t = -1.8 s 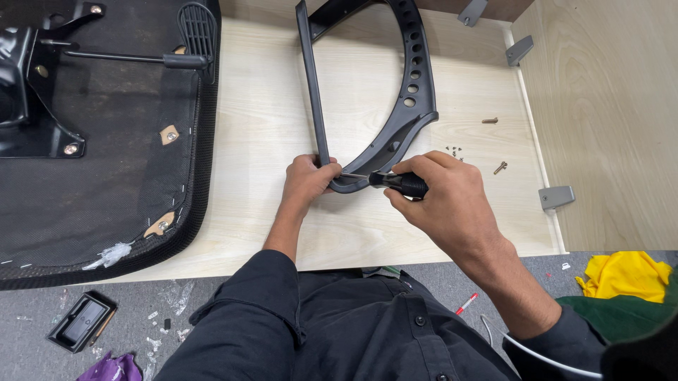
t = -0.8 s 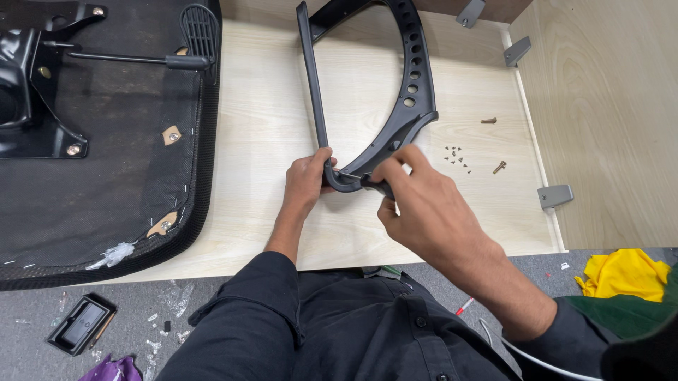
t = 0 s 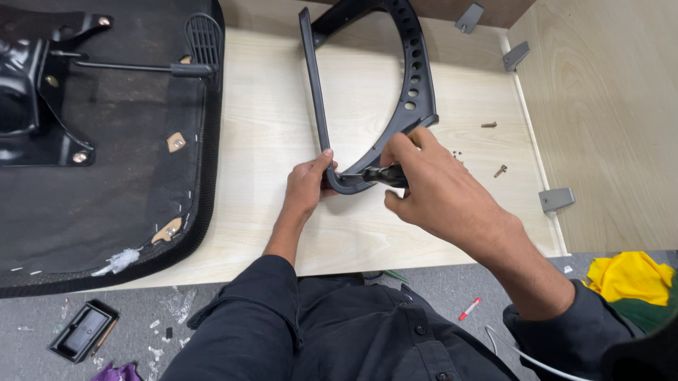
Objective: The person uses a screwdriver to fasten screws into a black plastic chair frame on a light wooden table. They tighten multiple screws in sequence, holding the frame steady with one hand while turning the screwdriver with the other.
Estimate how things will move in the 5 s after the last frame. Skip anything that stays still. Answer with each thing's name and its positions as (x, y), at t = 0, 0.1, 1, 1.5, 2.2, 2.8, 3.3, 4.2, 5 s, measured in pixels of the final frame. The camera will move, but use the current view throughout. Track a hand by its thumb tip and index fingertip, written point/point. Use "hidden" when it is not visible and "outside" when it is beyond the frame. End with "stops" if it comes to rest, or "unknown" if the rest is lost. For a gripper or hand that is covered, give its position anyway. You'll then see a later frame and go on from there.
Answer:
black-handled screwdriver: (381, 176) (379, 176) (364, 176) (373, 175) (379, 177) (369, 179) (369, 177) (372, 175) (376, 173)
right hand: (390, 195)/(392, 165) (388, 189)/(387, 165) (384, 178)/(379, 169) (385, 197)/(377, 164) (383, 197)/(384, 165) (375, 193)/(386, 180) (374, 185)/(388, 175) (376, 185)/(384, 165) (386, 185)/(379, 160)

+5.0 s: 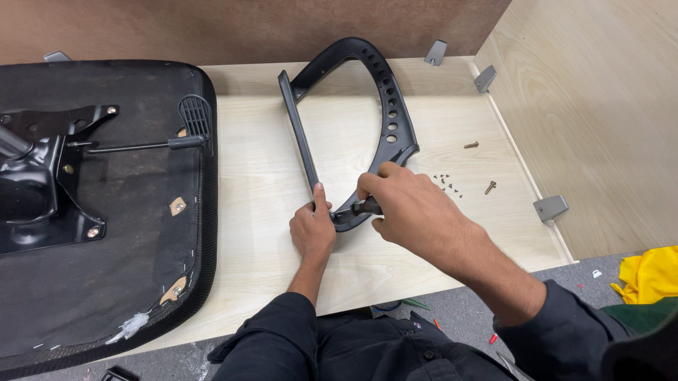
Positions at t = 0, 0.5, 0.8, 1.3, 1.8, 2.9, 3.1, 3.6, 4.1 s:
right hand: (375, 218)/(365, 195) (369, 217)/(376, 191) (365, 218)/(376, 199) (371, 214)/(368, 195) (372, 226)/(361, 195) (374, 219)/(369, 209) (364, 221)/(378, 219) (369, 215)/(371, 207) (376, 222)/(365, 205)

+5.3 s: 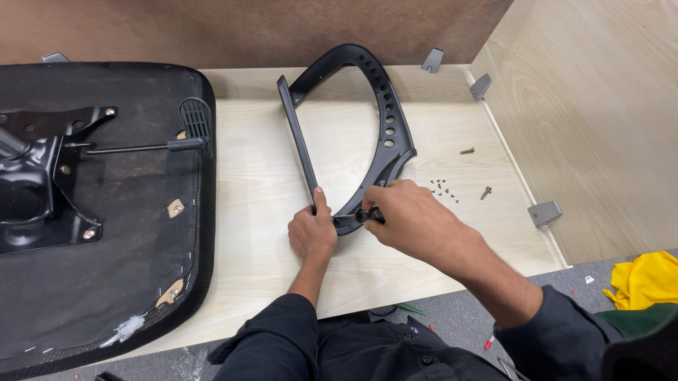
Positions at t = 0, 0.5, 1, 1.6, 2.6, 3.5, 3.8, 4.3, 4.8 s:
black-handled screwdriver: (367, 215) (355, 216) (366, 215) (378, 218) (370, 227) (349, 213) (349, 214) (352, 212) (341, 208)
black plastic chair armrest frame: (383, 153) (383, 151) (384, 150) (387, 154) (378, 145) (375, 139) stops
left hand: (321, 189)/(332, 217) (321, 189)/(333, 219) (327, 190)/(332, 226) (334, 195)/(334, 221) (319, 177)/(329, 219) (310, 177)/(333, 214) stops
right hand: (374, 227)/(376, 215) (364, 223)/(369, 212) (385, 225)/(375, 208) (385, 230)/(385, 212) (373, 239)/(377, 225) (352, 223)/(363, 216) (365, 224)/(364, 215) (351, 214)/(360, 211) (359, 219)/(364, 216)

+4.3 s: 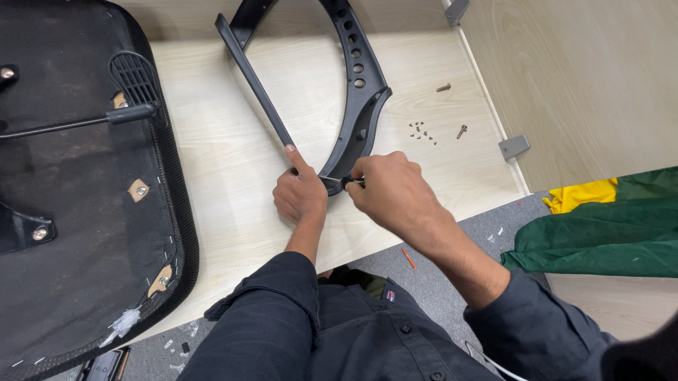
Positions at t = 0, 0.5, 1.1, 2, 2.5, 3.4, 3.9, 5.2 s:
right hand: (351, 185)/(357, 179) (360, 189)/(364, 185) (363, 190)/(364, 175) (366, 186)/(365, 184) (376, 193)/(374, 189) (370, 183)/(365, 181) (368, 190)/(369, 185) (385, 204)/(364, 182)

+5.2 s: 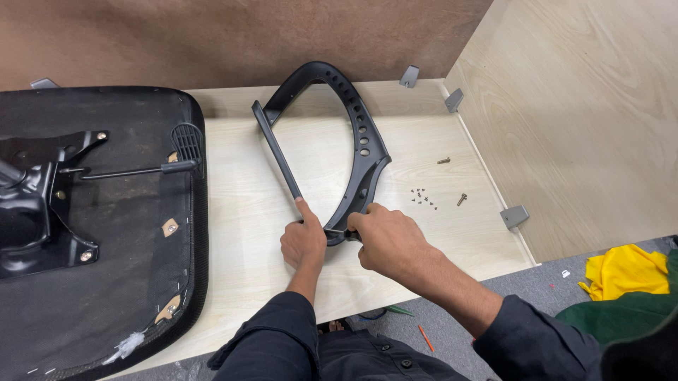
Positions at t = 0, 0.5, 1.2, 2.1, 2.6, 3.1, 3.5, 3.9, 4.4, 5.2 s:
left hand: (302, 197)/(317, 236) (317, 211)/(323, 236) (324, 212)/(329, 230) (325, 212)/(328, 237) stops
right hand: (375, 250)/(359, 230) (368, 249)/(364, 239) (360, 253)/(365, 248) (356, 243)/(361, 243) (367, 239)/(373, 232) (365, 239)/(366, 239) (360, 237)/(362, 241) (371, 251)/(368, 227) (360, 235)/(366, 241) (377, 230)/(370, 233)

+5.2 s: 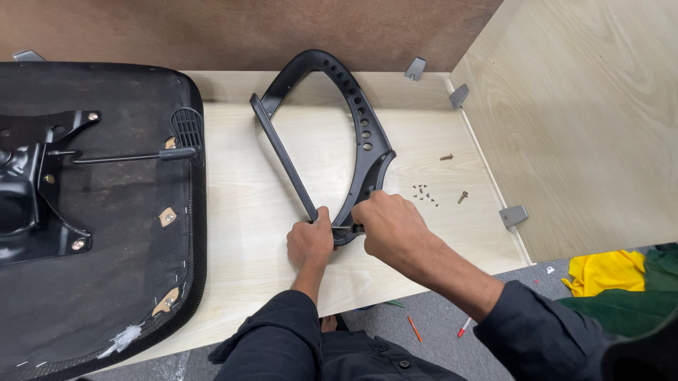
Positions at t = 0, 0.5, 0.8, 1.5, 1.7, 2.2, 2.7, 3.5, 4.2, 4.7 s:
black-handled screwdriver: (355, 228) (339, 228) (355, 228) (342, 229) (341, 229) (358, 229) (343, 228) (359, 228) (356, 231) (351, 229)
right hand: (381, 230)/(373, 233) (362, 240)/(367, 245) (372, 233)/(366, 229) (364, 237)/(372, 243) (366, 235)/(366, 242) (379, 248)/(368, 226) (363, 232)/(365, 234) (381, 235)/(364, 221) (366, 233)/(366, 235) (380, 229)/(369, 227)

